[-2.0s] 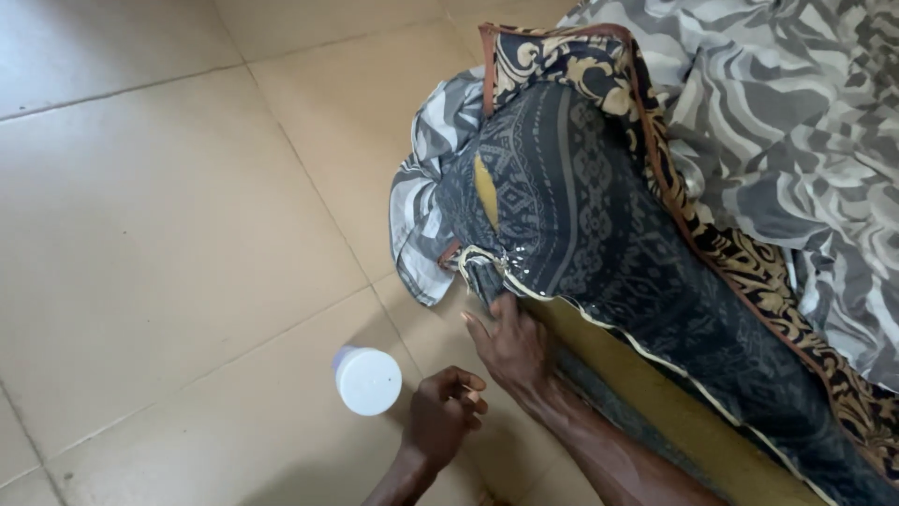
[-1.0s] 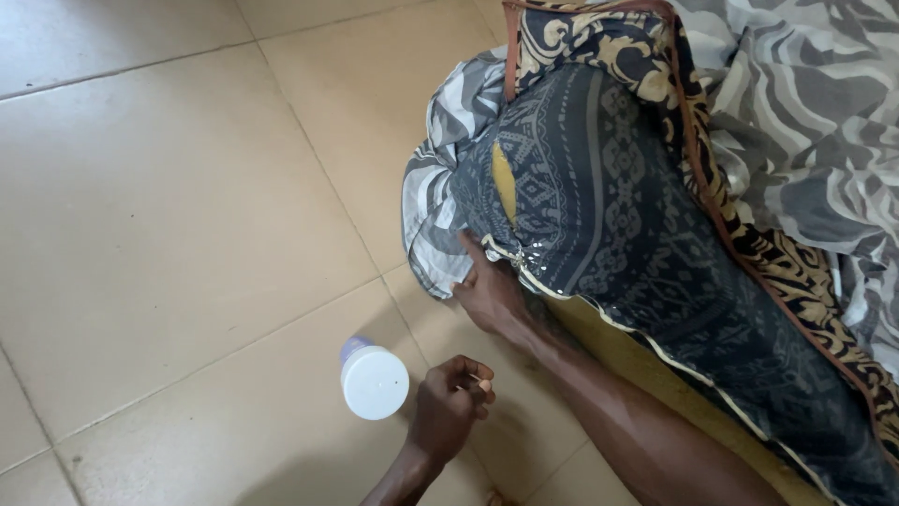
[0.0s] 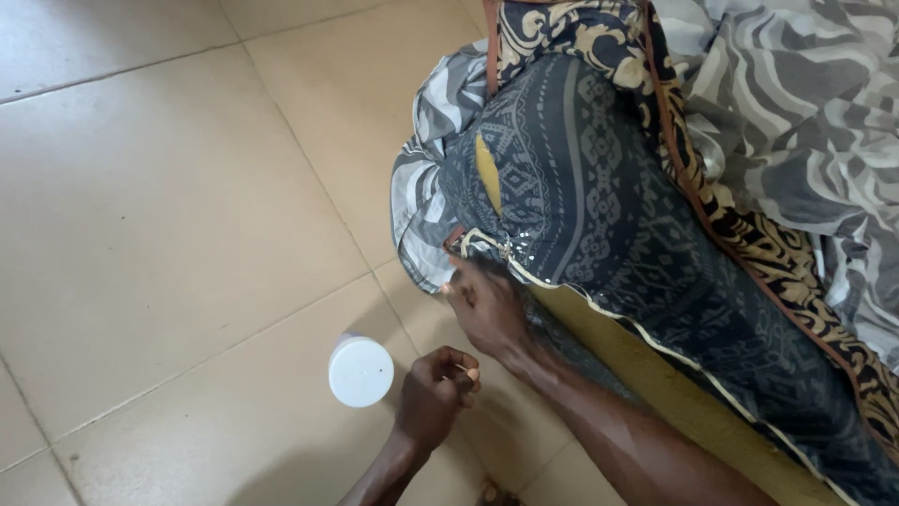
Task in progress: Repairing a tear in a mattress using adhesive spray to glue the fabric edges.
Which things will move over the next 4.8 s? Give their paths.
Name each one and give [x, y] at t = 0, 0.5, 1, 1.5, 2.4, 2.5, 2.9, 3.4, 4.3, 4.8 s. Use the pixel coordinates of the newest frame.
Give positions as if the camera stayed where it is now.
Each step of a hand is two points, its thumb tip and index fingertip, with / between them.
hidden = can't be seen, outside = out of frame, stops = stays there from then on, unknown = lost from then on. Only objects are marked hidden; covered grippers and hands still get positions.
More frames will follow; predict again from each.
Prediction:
blue spray can with white cap: [360, 368] [387, 325] [523, 244] [523, 258] [513, 257] [514, 256] [483, 276] [280, 281] [309, 241] [309, 241]
torn dark blue patterned mattress cover: [489, 256] [505, 218] [505, 218] [505, 218] [505, 218] [505, 218] [505, 218] [505, 218] [464, 250] [460, 244]
grey and white patterned sheet: [420, 215] [420, 215] [420, 215] [435, 189] [430, 183] [430, 182] [398, 179] stops
left hand: [474, 370]/[474, 372] [446, 415]/[448, 414] [390, 286]/[389, 269] [407, 268]/[409, 233] [436, 263]/[424, 218] [417, 262]/[420, 225] [369, 318]/[363, 315] [305, 286]/[264, 271] [366, 333]/[361, 315] [446, 260]/[447, 253]
right hand: [448, 286]/[451, 260] [387, 373]/[372, 310] [488, 282]/[493, 235] [494, 290]/[505, 248] [486, 289]/[497, 241] [484, 288]/[497, 241] [457, 303]/[468, 254] [302, 306]/[303, 243] [447, 263]/[467, 242] [457, 269]/[467, 249]

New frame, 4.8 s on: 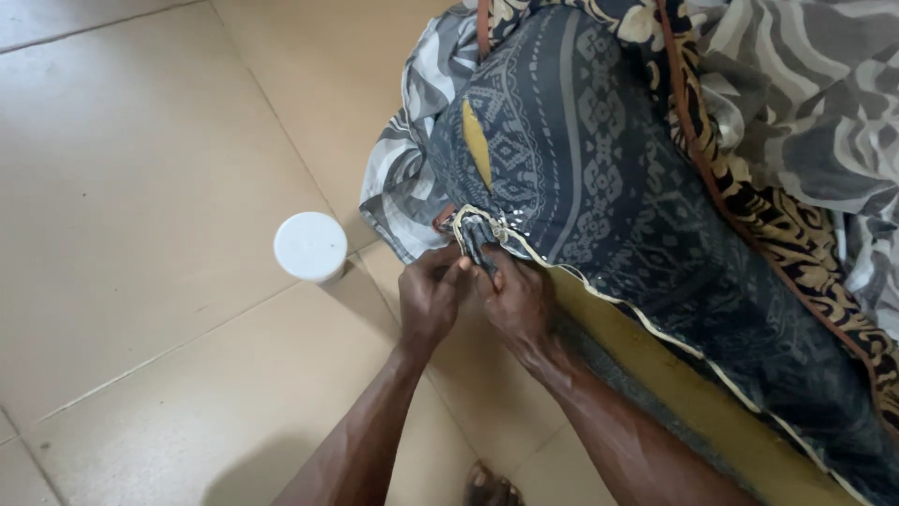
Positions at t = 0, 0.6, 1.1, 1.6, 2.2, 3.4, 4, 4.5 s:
torn dark blue patterned mattress cover: [479, 245] [466, 243] [461, 244] [463, 242] [462, 243] [463, 250] [462, 245] [456, 252]
left hand: [464, 260]/[466, 253] [443, 257]/[456, 258] [440, 260]/[456, 260] [446, 260]/[459, 265] [456, 269]/[469, 273] [453, 276]/[466, 275] [441, 265]/[448, 259] [437, 264]/[451, 265]
right hand: [476, 270]/[487, 249] [480, 263]/[482, 251] [465, 281]/[473, 262] [467, 277]/[473, 263] [474, 272]/[483, 265] [473, 262]/[477, 257] [462, 277]/[466, 270] [470, 269]/[473, 260]

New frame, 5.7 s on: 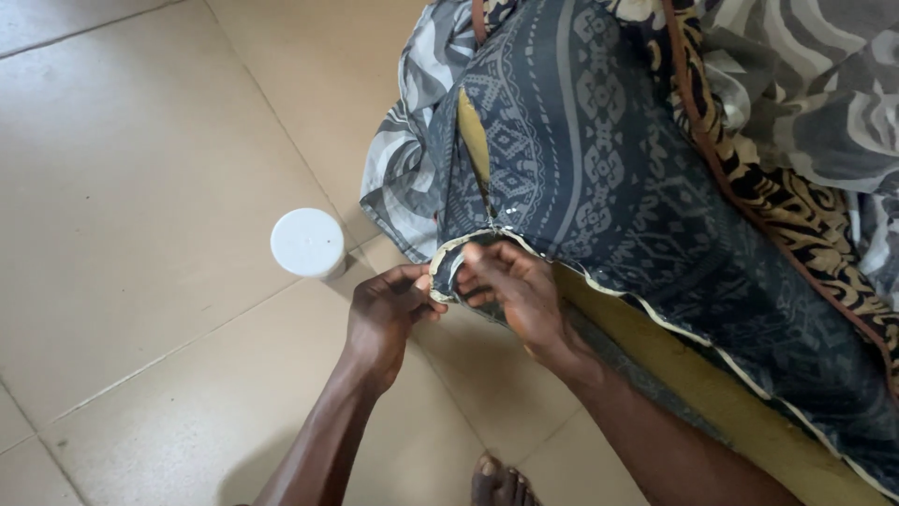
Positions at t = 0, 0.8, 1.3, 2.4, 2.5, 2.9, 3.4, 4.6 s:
torn dark blue patterned mattress cover: [448, 271] [452, 277] [458, 275] [455, 269] [456, 270] [456, 269] [478, 267] [540, 268]
left hand: [427, 277]/[439, 276] [407, 276]/[421, 269] [412, 287]/[415, 281] [413, 295]/[419, 278] [415, 291]/[420, 278] [415, 283]/[421, 274] [431, 286]/[431, 289] [478, 323]/[482, 315]
right hand: [480, 250]/[468, 265] [487, 280]/[479, 281] [486, 281]/[478, 284] [491, 263]/[480, 272] [492, 265]/[481, 274] [492, 269]/[481, 278] [493, 282]/[483, 288] [569, 253]/[561, 256]

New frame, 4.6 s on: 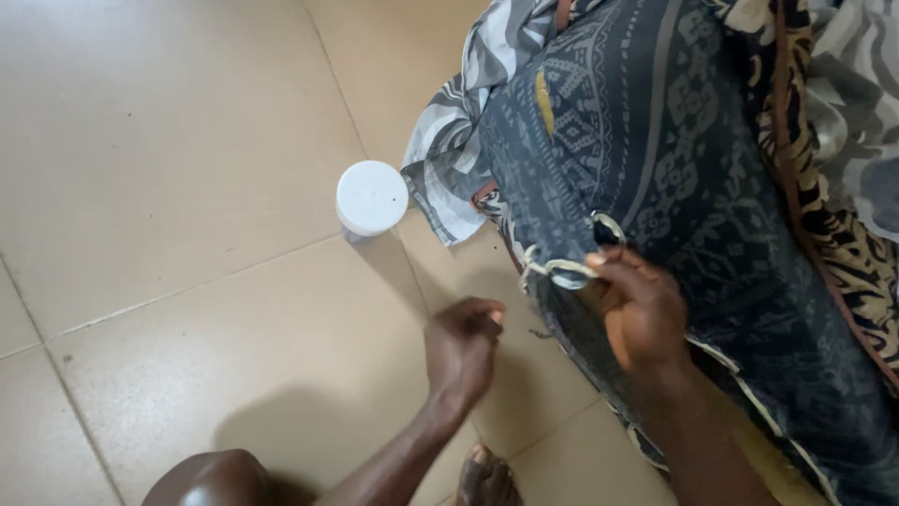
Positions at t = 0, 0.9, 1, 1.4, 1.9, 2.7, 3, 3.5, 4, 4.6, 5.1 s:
torn dark blue patterned mattress cover: [567, 270] [576, 277] [574, 276] [575, 269] [579, 277] [523, 283] [517, 276] [498, 267] [504, 262] [521, 284] [520, 287]
left hand: [496, 316]/[500, 309] [542, 288]/[537, 275] [533, 287]/[529, 281] [542, 291]/[538, 278] [556, 296]/[548, 279] [488, 322]/[487, 292] [469, 299]/[473, 268] [444, 279]/[447, 243] [447, 277]/[444, 251] [511, 317]/[495, 280] [507, 318]/[494, 283]
right hand: [599, 259]/[591, 261] [617, 257]/[598, 258] [616, 255]/[596, 254] [617, 248]/[605, 255] [610, 245]/[599, 249] [596, 256]/[575, 259] [522, 339]/[516, 337] [536, 321]/[540, 316] [543, 306]/[537, 305] [528, 318]/[522, 315] [531, 311]/[524, 308]

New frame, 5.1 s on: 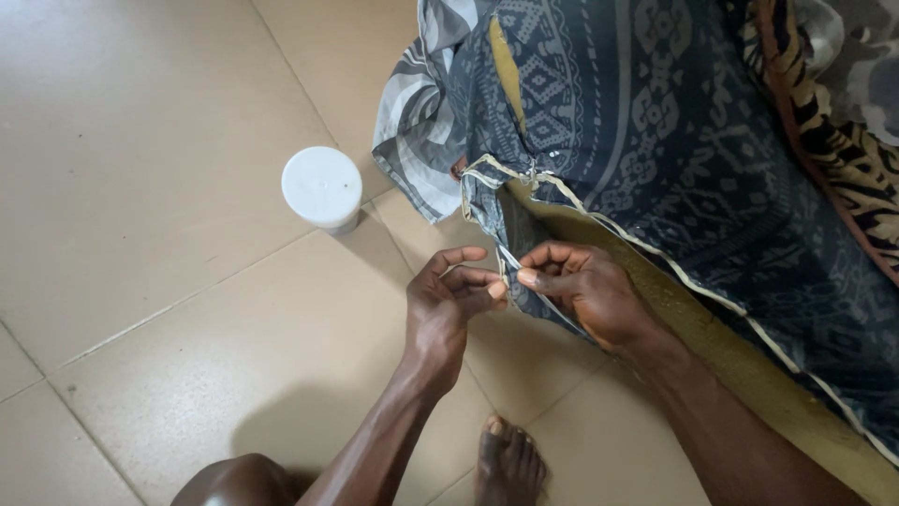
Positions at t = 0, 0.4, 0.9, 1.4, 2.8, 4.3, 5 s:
torn dark blue patterned mattress cover: [510, 253] [510, 254] [510, 264] [501, 273] [486, 257] [508, 282] [501, 269]
left hand: [499, 287]/[483, 254] [501, 286]/[485, 255] [486, 283]/[468, 257] [465, 274]/[452, 255] [432, 275]/[414, 252] stops
right hand: [525, 275]/[519, 273] [526, 276]/[517, 278] [524, 268]/[515, 266] [522, 262]/[517, 256] [522, 274]/[522, 269] [469, 435]/[474, 368] [450, 454]/[448, 393]

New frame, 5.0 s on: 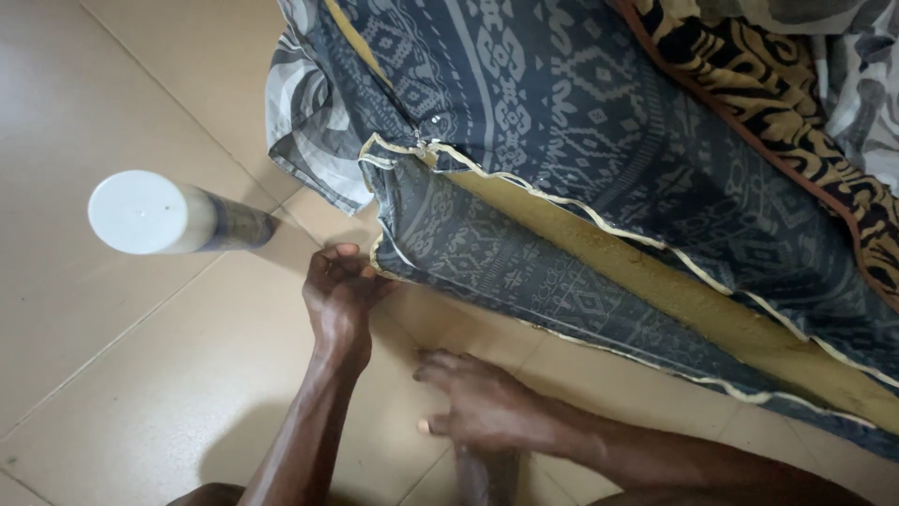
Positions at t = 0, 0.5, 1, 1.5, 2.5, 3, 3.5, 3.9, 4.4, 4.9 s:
torn dark blue patterned mattress cover: [444, 242] [413, 225] [455, 203] [514, 228] [514, 228] [672, 334] [722, 344] [705, 339] [704, 339] [691, 334]
left hand: [368, 270]/[354, 250] [338, 264]/[359, 250] [285, 397]/[165, 303] [324, 392]/[246, 326] [517, 404]/[490, 402] [692, 411]/[684, 401] [726, 388]/[737, 344] [690, 351]/[693, 347] [698, 339]/[698, 344] [639, 302]/[637, 306]
right hand: [429, 435]/[421, 376] [419, 287]/[402, 259] [410, 241]/[415, 235] [394, 252]/[398, 245] [660, 415]/[658, 412] [692, 360]/[699, 359] [760, 378]/[744, 368] [765, 361]/[748, 348] [775, 361]/[759, 348] [796, 403]/[790, 363]

